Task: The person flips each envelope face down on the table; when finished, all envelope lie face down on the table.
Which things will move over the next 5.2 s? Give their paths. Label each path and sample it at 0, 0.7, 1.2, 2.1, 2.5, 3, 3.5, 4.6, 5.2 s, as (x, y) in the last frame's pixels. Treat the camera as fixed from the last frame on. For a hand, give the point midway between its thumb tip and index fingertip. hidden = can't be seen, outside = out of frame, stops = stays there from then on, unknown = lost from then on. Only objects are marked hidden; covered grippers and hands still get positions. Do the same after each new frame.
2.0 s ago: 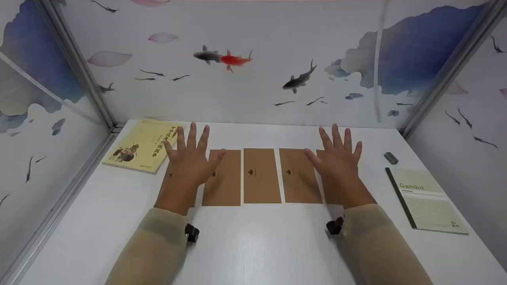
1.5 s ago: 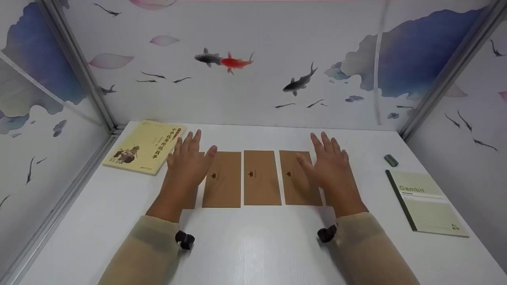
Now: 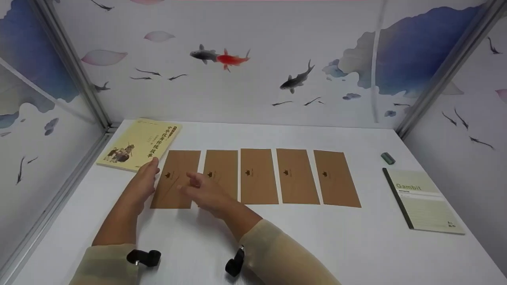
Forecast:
brown paper envelope: (177, 178) (177, 178) (179, 176) (175, 169) (178, 168) (179, 171) (181, 175) stops
left hand: (161, 160) (168, 169) (168, 174) (172, 166) (182, 165) (186, 175) (180, 181) (208, 166) (209, 168)
right hand: (187, 181) (184, 186) (184, 191) (178, 177) (178, 167) (188, 170) (200, 181) (239, 162) (241, 168)

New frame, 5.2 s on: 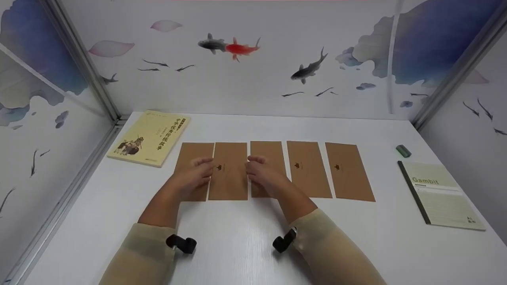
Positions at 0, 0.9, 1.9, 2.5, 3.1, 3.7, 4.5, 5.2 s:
left hand: (219, 160) (221, 162) (233, 169) (231, 174) (223, 172) (229, 165) (257, 159) (257, 165)
right hand: (251, 161) (240, 188) (238, 159) (241, 159) (249, 167) (261, 159) (290, 159) (288, 162)

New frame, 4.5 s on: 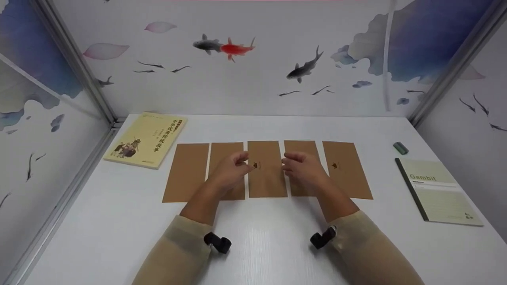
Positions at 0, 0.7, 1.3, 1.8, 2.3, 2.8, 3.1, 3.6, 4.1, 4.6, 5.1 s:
left hand: (254, 159) (254, 165) (250, 164) (251, 165) (251, 164) (250, 163) (251, 163) (249, 172) stops
right hand: (287, 158) (286, 162) (284, 163) (276, 166) (283, 162) (287, 161) (285, 162) (288, 162) (285, 164) (285, 165) (280, 165)

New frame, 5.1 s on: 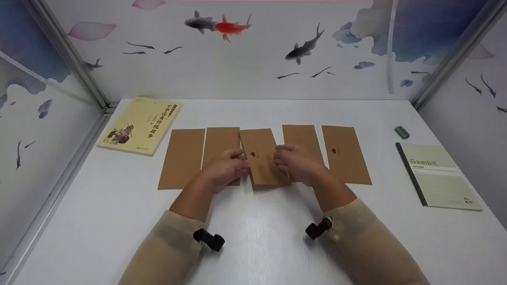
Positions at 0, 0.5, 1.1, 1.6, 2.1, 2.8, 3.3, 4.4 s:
left hand: (250, 156) (262, 144) (266, 151) (258, 150) (264, 146) (296, 152) (296, 152) (291, 150)
right hand: (278, 151) (265, 143) (278, 142) (285, 150) (301, 143) (329, 145) (325, 147) (323, 148)

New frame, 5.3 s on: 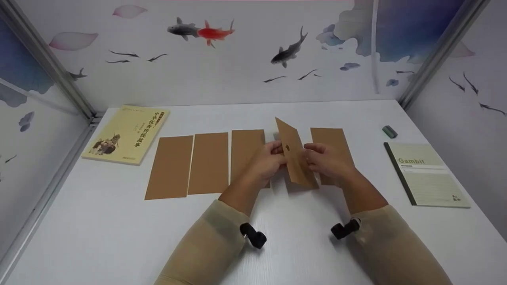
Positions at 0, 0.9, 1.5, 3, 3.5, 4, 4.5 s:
brown paper envelope: (334, 156) (334, 156) (334, 156) (336, 155) (336, 153) (341, 152) (344, 151)
left hand: (291, 149) (296, 158) (291, 154) (323, 153) (337, 150) (350, 151) (343, 159)
right hand: (307, 149) (311, 144) (323, 150) (353, 149) (340, 147) (344, 140) (357, 139)

